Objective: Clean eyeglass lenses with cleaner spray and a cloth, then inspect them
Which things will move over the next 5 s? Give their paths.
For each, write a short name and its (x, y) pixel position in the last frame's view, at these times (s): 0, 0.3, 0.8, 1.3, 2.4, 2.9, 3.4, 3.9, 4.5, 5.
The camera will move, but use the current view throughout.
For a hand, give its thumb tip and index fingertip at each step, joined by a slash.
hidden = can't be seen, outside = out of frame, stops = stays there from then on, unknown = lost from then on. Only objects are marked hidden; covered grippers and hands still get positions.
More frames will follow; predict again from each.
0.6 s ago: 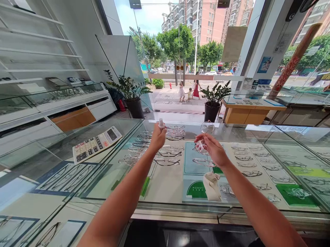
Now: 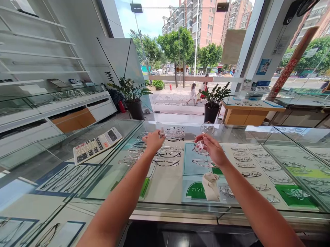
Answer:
thin-framed eyeglasses: (203, 138) (204, 138) (208, 134) (209, 134) (210, 133) (198, 145) (194, 148) (193, 148) (191, 145) (193, 144)
beige cleaning cloth: (211, 187) (211, 187) (211, 187) (211, 187) (201, 166) (184, 151) (184, 156) (186, 154) (188, 145) (189, 143)
left hand: (164, 136)/(162, 134) (164, 137)/(161, 134) (175, 132)/(173, 130) (210, 189)/(207, 180) (198, 153)/(195, 157) (185, 140)/(186, 144) (186, 142)/(187, 138) (188, 142)/(184, 146) (191, 139)/(192, 148) (192, 142)/(197, 141)
right hand: (203, 137)/(197, 139) (204, 136)/(197, 138) (210, 133)/(203, 134) (209, 132)/(203, 133) (210, 132)/(203, 135) (197, 147)/(192, 154) (193, 156)/(190, 166) (193, 155)/(189, 164) (193, 152)/(189, 160) (194, 150)/(191, 157)

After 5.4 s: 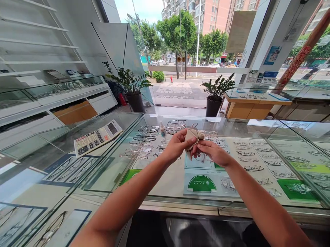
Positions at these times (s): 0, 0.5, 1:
thin-framed eyeglasses: (196, 139) (197, 131) (203, 100)
beige cleaning cloth: (192, 138) (193, 141) (198, 109)
left hand: (199, 139)/(200, 137) (198, 121)/(195, 130) (209, 101)/(202, 94)
right hand: (197, 145)/(194, 153) (197, 141)/(194, 150) (208, 107)/(202, 116)

